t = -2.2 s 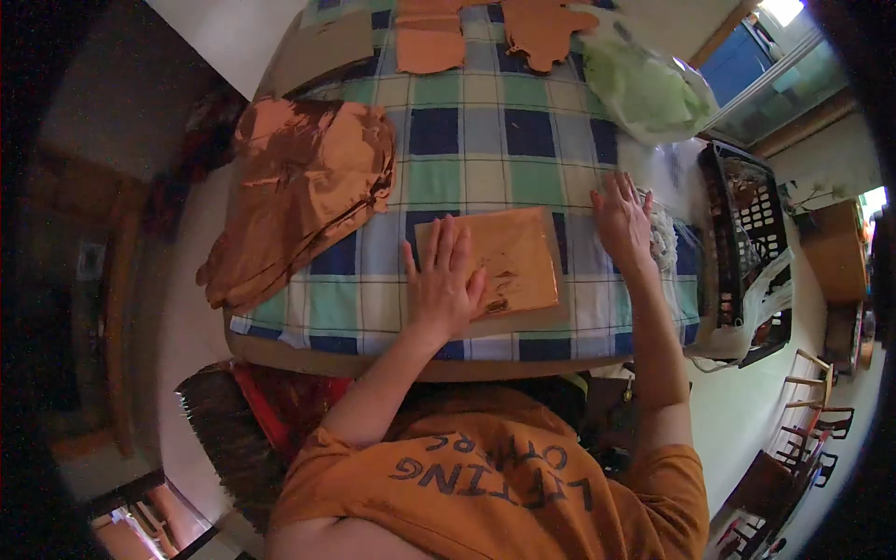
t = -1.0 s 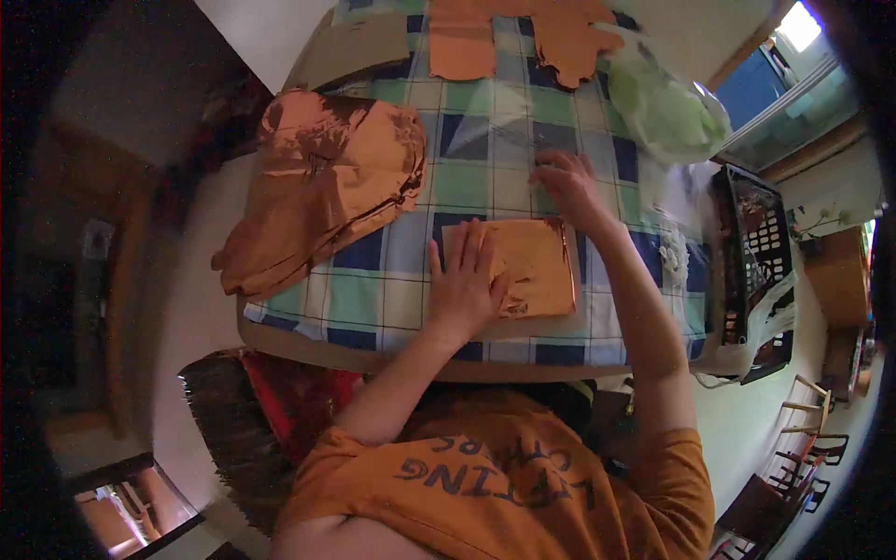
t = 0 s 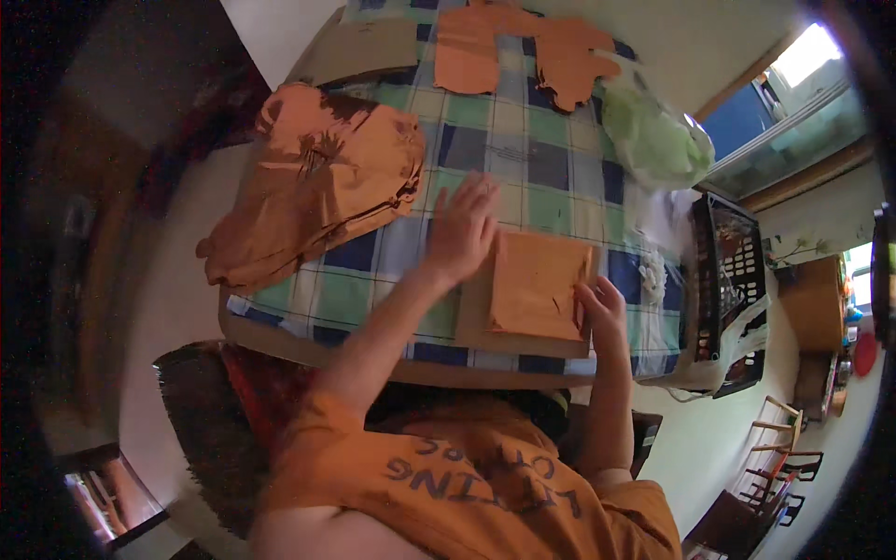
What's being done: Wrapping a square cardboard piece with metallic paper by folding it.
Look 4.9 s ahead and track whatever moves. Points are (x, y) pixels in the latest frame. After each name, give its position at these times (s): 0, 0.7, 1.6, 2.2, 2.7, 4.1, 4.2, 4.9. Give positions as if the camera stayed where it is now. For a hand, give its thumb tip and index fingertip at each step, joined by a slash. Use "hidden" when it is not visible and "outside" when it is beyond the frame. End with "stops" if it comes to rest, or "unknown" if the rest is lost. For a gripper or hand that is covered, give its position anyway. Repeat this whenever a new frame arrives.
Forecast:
folded copper metallic foil sheet: (540, 286) (577, 286) (530, 284) (528, 284) (525, 280) (513, 268) stops
clear plastic bag with printed text: (504, 148) (503, 165) (504, 178) (506, 183) (496, 179) (489, 176) stops
left hand: (494, 220)/(495, 184) (489, 228)/(490, 212) (510, 228)/(510, 222) (515, 243)/(515, 234) (515, 241)/(516, 232) (500, 236)/(507, 221) stops
right hand: (577, 285)/(579, 290) (617, 289)/(621, 276) (566, 287)/(571, 265) (578, 277)/(578, 263) (572, 269)/(569, 258) (567, 274)/(566, 258) (571, 275)/(570, 260) (529, 286)/(536, 254)

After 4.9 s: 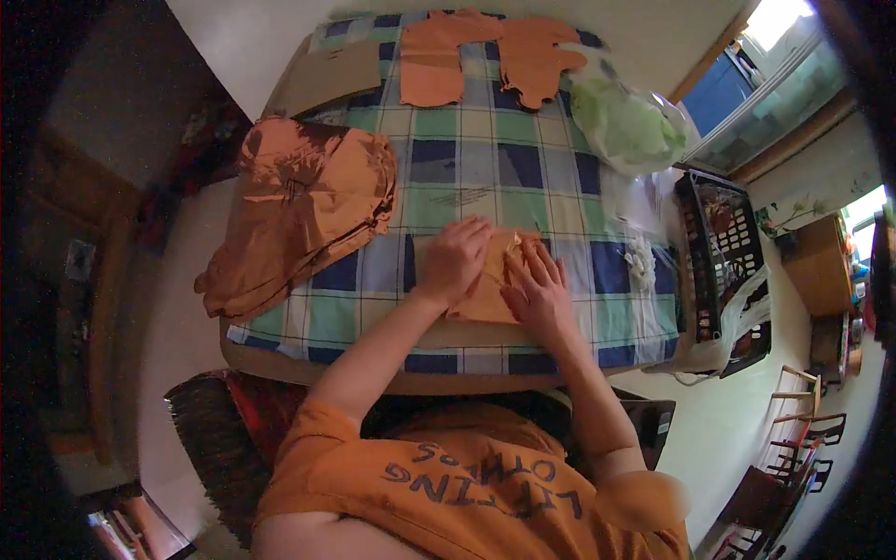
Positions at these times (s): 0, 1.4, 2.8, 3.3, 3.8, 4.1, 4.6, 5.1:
folded copper metallic foil sheet: (496, 277) (490, 273) (550, 267) (567, 258) (605, 255) (581, 381) (515, 302) (490, 304)
left hand: (484, 243)/(488, 227) (460, 322)/(455, 280) (459, 320)/(452, 279) (462, 314)/(452, 282) (468, 316)/(458, 280) (444, 306)/(439, 269) (434, 318)/(433, 286) (459, 266)/(452, 237)
right hand: (515, 288)/(518, 255) (538, 247)/(546, 248) (584, 257)/(570, 257) (598, 249)/(580, 247) (637, 252)/(625, 229) (626, 357)/(614, 330) (555, 294)/(558, 293) (517, 278)/(516, 249)

